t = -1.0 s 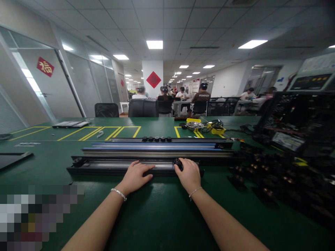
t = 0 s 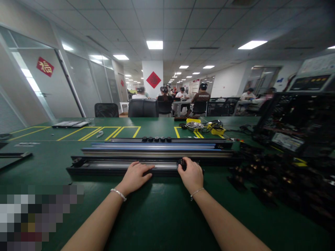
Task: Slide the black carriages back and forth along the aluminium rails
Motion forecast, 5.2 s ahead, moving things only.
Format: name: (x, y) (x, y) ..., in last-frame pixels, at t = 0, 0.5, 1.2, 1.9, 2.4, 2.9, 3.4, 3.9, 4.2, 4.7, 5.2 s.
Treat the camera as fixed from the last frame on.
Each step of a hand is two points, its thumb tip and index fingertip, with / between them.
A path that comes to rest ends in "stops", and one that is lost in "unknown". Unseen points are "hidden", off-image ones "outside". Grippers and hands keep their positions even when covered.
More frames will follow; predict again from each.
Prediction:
black carriage with round knob: (182, 164) (184, 164) (188, 164) (191, 164) (192, 164) (194, 164) (196, 164) (198, 164) (201, 163) (202, 163) (204, 163)
right hand: (181, 165)/(183, 160) (182, 165)/(185, 161) (186, 165)/(188, 161) (188, 164)/(191, 161) (190, 164)/(193, 160) (192, 164)/(195, 160) (195, 164)/(197, 160) (196, 164)/(198, 160) (199, 164)/(200, 160) (200, 164)/(201, 160) (203, 164)/(204, 160)

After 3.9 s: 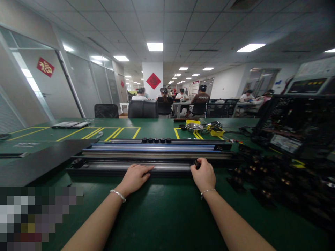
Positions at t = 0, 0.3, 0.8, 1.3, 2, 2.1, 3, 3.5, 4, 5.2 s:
black carriage with round knob: (197, 165) (200, 164) (201, 164) (204, 164) (216, 165) (217, 165) hidden hidden hidden hidden
black carriage with round knob: (78, 163) (78, 163) (78, 163) (78, 163) (78, 163) (78, 163) (78, 163) (78, 164) hidden (88, 164)
left hand: (150, 174)/(154, 167) (150, 175)/(154, 167) (149, 175)/(154, 167) (150, 175)/(154, 167) (150, 175)/(155, 167) (150, 175)/(154, 167) (107, 162)/(93, 159) (84, 163)/(77, 163) unknown
right hand: (196, 166)/(197, 161) (199, 166)/(199, 161) (199, 166)/(200, 162) (202, 166)/(203, 162) (214, 167)/(213, 165) (215, 167)/(215, 166) (192, 168)/(188, 167) (192, 168)/(191, 173) stops

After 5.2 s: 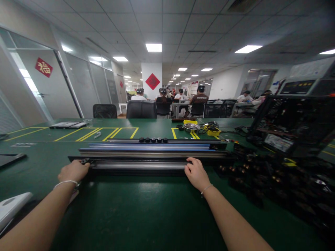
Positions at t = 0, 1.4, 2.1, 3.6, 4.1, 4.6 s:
black carriage with round knob: (85, 162) (95, 162) (98, 162) (107, 162) (110, 162) (113, 162)
left hand: (93, 161)/(84, 163) (101, 161)/(93, 162) (105, 161)/(97, 161) (112, 161)/(106, 163) (116, 162)/(109, 163) (118, 162)/(112, 164)

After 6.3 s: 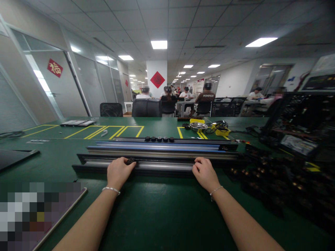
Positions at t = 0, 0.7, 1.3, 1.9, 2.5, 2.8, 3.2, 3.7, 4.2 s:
black carriage with round knob: (130, 162) (135, 162) (140, 162) (143, 162) (146, 162) (148, 162) (151, 163) (153, 162) (155, 163)
left hand: (134, 162)/(128, 164) (139, 162)/(133, 164) (143, 163)/(137, 164) (145, 163)/(140, 164) (147, 163)/(143, 164) (148, 163)/(145, 163) (150, 165)/(147, 163) (150, 166)/(148, 164) (152, 167)/(150, 166)

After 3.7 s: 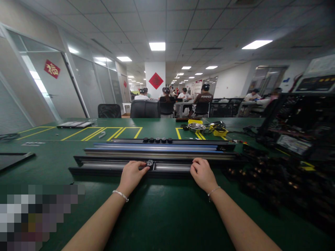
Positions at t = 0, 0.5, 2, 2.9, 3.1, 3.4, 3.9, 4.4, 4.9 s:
black carriage with round knob: (150, 164) (152, 164) (156, 165) (160, 165) (161, 165) (162, 165) (164, 165) stops
left hand: (148, 167)/(146, 165) (150, 168)/(148, 167) (151, 172)/(153, 169) (154, 177)/(157, 170) (154, 178)/(158, 170) (155, 179)/(159, 170) (156, 181)/(160, 170) stops
right hand: (193, 166)/(191, 169) (193, 166)/(191, 170) (193, 166)/(190, 169) (177, 177)/(172, 168) (176, 180)/(169, 168) stops

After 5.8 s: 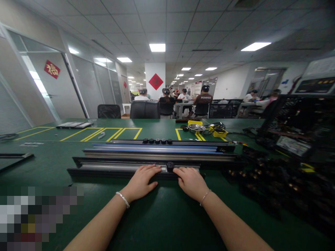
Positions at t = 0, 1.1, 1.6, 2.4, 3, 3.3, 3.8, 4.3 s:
black carriage with round knob: (170, 167) (174, 167) (176, 167) (180, 167) (183, 167) (184, 167) (187, 167) (189, 167)
right hand: (181, 178)/(173, 172) (181, 177)/(178, 174) (182, 175)/(180, 174) (179, 169)/(180, 163) (181, 168)/(183, 164) (182, 168)/(184, 164) (185, 168)/(186, 164) (187, 167)/(188, 164)

